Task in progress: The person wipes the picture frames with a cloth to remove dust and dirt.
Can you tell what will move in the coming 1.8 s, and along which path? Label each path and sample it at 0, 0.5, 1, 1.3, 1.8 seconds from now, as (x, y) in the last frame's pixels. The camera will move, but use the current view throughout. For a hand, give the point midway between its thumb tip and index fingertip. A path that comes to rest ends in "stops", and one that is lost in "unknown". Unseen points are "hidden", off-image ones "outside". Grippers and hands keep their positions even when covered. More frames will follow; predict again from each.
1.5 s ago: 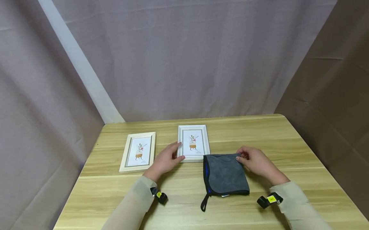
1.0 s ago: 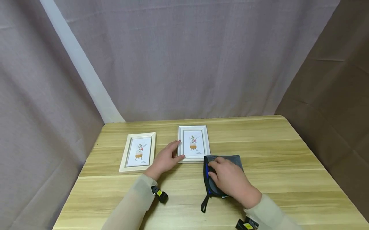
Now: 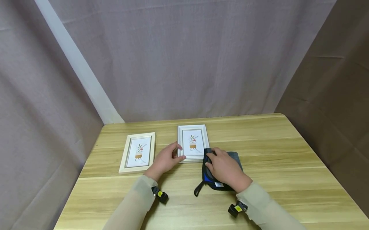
dark gray cleaning cloth with blue lining: (222, 169) (220, 163) (217, 157) (216, 153) (213, 145)
right hand: (213, 158) (211, 153) (210, 147) (209, 143) (207, 136)

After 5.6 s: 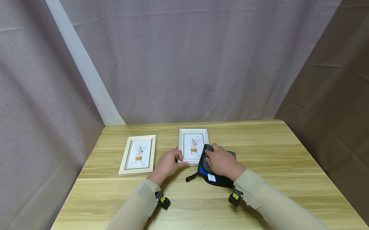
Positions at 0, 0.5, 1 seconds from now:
dark gray cleaning cloth with blue lining: (218, 166) (216, 157) (214, 148)
right hand: (212, 154) (210, 146) (210, 138)

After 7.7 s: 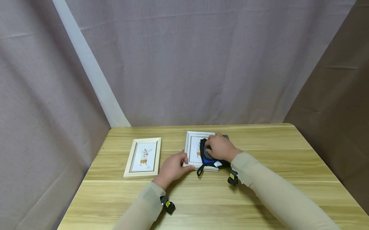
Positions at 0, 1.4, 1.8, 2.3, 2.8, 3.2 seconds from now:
dark gray cleaning cloth with blue lining: (216, 151) (217, 160) (217, 160) (216, 158) (213, 155) (211, 156)
left hand: (196, 165) (198, 161) (196, 155) stops
right hand: (212, 150) (213, 158) (213, 159) (212, 158) (211, 155) (209, 152)

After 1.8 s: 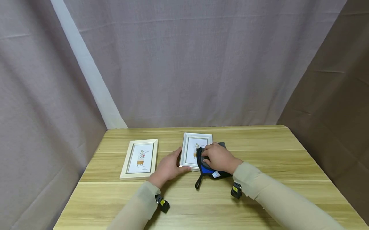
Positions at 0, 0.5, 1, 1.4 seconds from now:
right hand: (209, 159) (209, 159) (207, 156) (206, 152)

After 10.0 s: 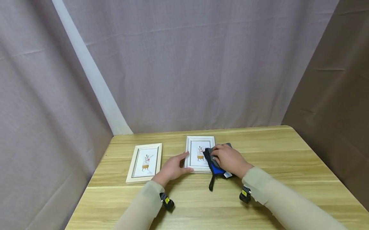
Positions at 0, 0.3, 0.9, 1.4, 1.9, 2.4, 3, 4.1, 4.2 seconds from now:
dark gray cleaning cloth with blue lining: (221, 160) (221, 158) (221, 160) (223, 174) (221, 188) (211, 199) (208, 203) stops
right hand: (218, 157) (218, 154) (217, 156) (216, 167) (211, 185) (202, 194) (206, 170) (218, 152) (218, 152)

